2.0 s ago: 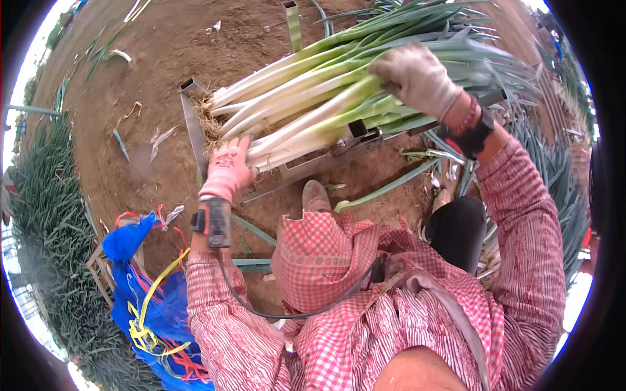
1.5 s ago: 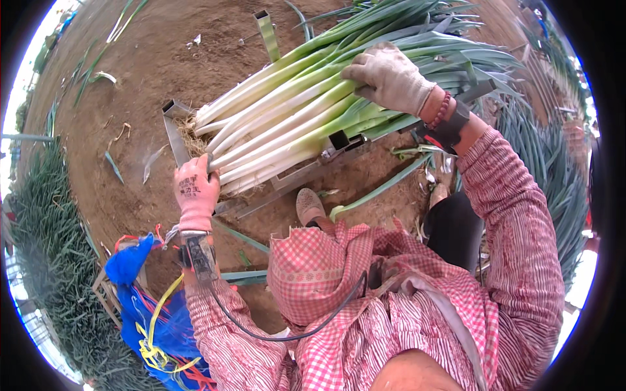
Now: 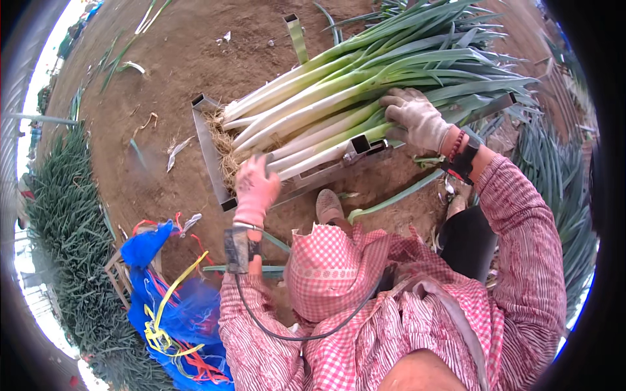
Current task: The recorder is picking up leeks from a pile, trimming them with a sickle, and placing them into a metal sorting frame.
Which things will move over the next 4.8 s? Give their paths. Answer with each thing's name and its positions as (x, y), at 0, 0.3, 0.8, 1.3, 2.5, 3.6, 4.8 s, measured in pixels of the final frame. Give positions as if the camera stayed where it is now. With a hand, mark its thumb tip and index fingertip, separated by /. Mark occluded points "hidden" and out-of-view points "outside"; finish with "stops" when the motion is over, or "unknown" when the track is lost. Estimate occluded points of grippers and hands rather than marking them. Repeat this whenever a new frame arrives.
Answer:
bunch of leeks: (352, 115) (345, 101) (340, 113) (346, 113) (383, 119) (374, 114) (358, 106)
left hand: (272, 175)/(259, 153) (272, 135)/(256, 110) (281, 140)/(269, 123) (283, 142)/(263, 124) (289, 133)/(271, 113) (326, 144)/(315, 120) (303, 143)/(304, 129)
right hand: (388, 129)/(387, 115) (358, 89)/(344, 62) (364, 104)/(356, 79) (354, 109)/(353, 84) (431, 172)/(424, 163) (390, 149)/(385, 134) (468, 136)/(464, 131)

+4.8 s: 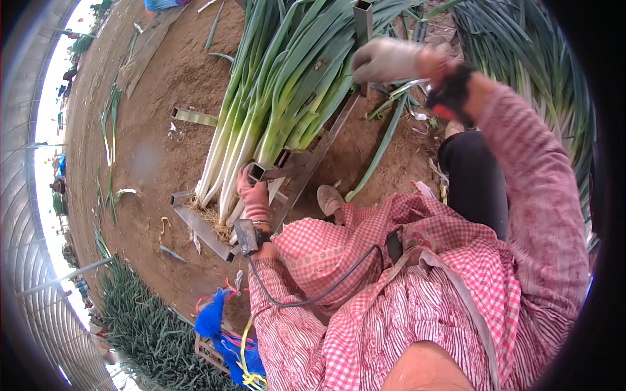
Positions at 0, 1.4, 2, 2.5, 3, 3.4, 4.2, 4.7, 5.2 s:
bunch of leeks: hidden hidden hidden hidden hidden hidden hidden (550, 204) (555, 191)
left hand: (257, 175)/(252, 164) (271, 180)/(260, 163) (285, 175)/(269, 158) (273, 182)/(255, 168) (240, 202)/(233, 203) (230, 178)/(214, 173) (220, 142)/(210, 133) (432, 56)/(421, 46) (538, 128)/(530, 120)
right hand: (354, 75)/(355, 71) (300, 122)/(289, 111) (315, 122)/(298, 112) (315, 114)/(297, 108) (366, 107)/(355, 99) (445, 95)/(438, 87) (519, 181)/(516, 179) (538, 212)/(541, 219) (546, 192)/(546, 198)

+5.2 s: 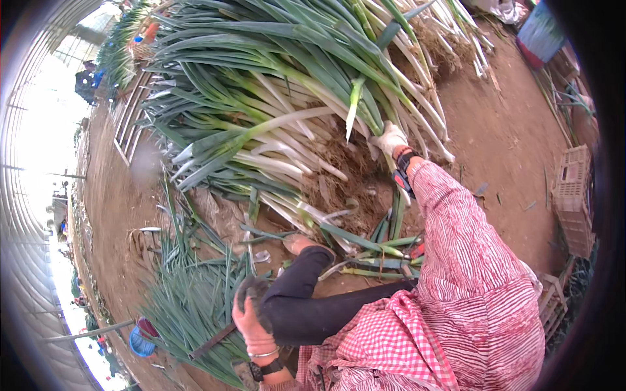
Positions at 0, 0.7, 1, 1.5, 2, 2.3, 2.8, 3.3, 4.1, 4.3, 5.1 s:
bunch of leeks: (370, 112) (280, 149) (254, 166) (273, 174) (280, 174) (276, 176) (269, 199) (223, 236) (232, 230) (226, 244) (148, 357)
left hand: (245, 289)/(245, 276) (298, 247)/(295, 237) (272, 238)/(277, 223) (302, 249)/(305, 233) (308, 247)/(314, 240) (303, 250)/(308, 242) (297, 266)/(301, 252) (258, 292)/(267, 279) (265, 282)/(272, 273) (267, 286)/(274, 277) (202, 386)/(182, 370)
right hand: (366, 140)/(378, 127) (296, 165)/(296, 154) (297, 249)/(294, 237) (378, 135)/(384, 119) (380, 113)/(387, 98) (371, 127)/(377, 120) (258, 204)/(260, 199) (216, 225)/(223, 227) (221, 195)/(228, 201) (225, 225)/(227, 234) (129, 339)/(129, 335)

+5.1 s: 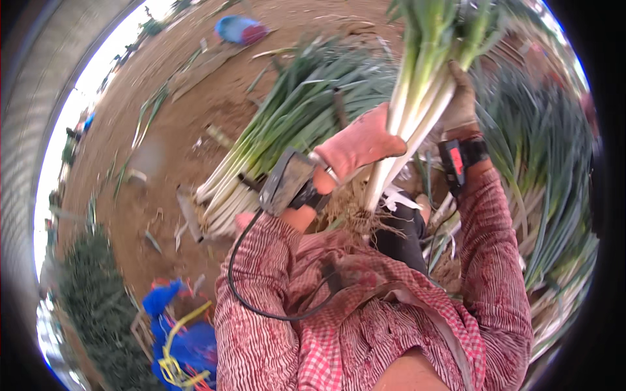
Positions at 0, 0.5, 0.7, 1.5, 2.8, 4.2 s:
bunch of leeks: (425, 73) (208, 71) (203, 93) (246, 151) (261, 153) (229, 119)
left hand: (404, 144)/(404, 112) (185, 148)/(170, 117) (168, 170)/(166, 142) (214, 199)/(211, 184) (227, 192)/(224, 181) (186, 199)/(181, 192)
right hand: (448, 60)/(427, 49) (238, 25)/(212, 45) (218, 66)/(204, 75) (247, 154)/(227, 135) (252, 140)/(251, 127) (235, 104)/(221, 92)

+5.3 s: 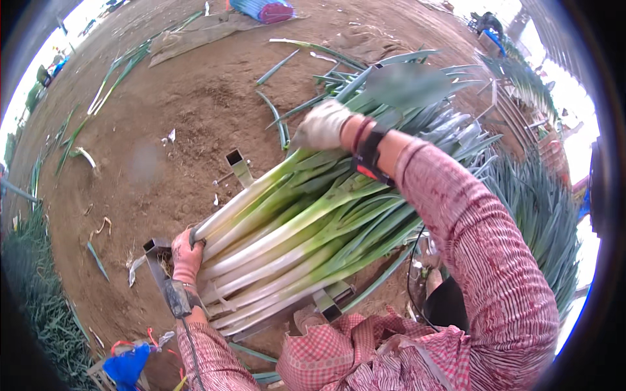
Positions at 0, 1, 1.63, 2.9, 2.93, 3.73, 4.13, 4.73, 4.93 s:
left hand: (195, 239)/(190, 229) (198, 240)/(195, 227) (200, 236)/(193, 229) (200, 233)/(199, 222) (198, 232)/(198, 220) (206, 229)/(205, 223) (194, 240)/(191, 230) (198, 233)/(189, 220) (199, 238)/(191, 226)
right hand: (298, 147)/(303, 136) (390, 94)/(394, 85) (289, 171)/(284, 157) (283, 176)/(277, 159) (285, 174)/(276, 157) (326, 172)/(308, 166) (324, 172)/(305, 167) (292, 164)/(276, 157) (285, 171)/(273, 163)

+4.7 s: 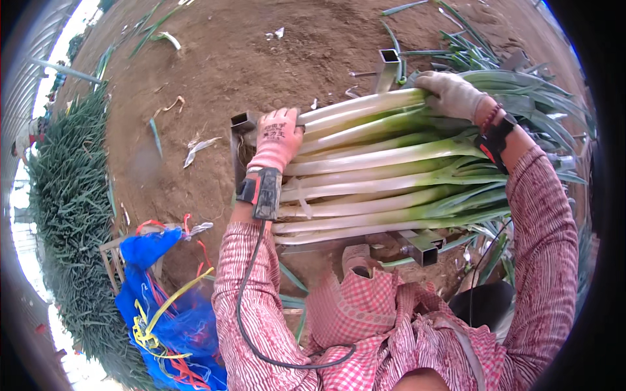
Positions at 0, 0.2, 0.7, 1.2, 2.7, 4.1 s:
bunch of leeks: (401, 106) (399, 107) (400, 107) (404, 112) (389, 93) hidden
thick leek: hidden hidden hidden hidden (499, 378) (468, 361)
left hand: (296, 127)/(290, 110) (293, 133)/(288, 118) (300, 129)/(294, 115) (302, 131)/(292, 111) (351, 80)/(350, 71) (489, 308)/(483, 308)
right hand: (425, 97)/(412, 83) (414, 100)/(403, 88) (416, 106)/(403, 86) (442, 146)/(438, 131) (541, 282)/(538, 279) (466, 354)/(463, 357)

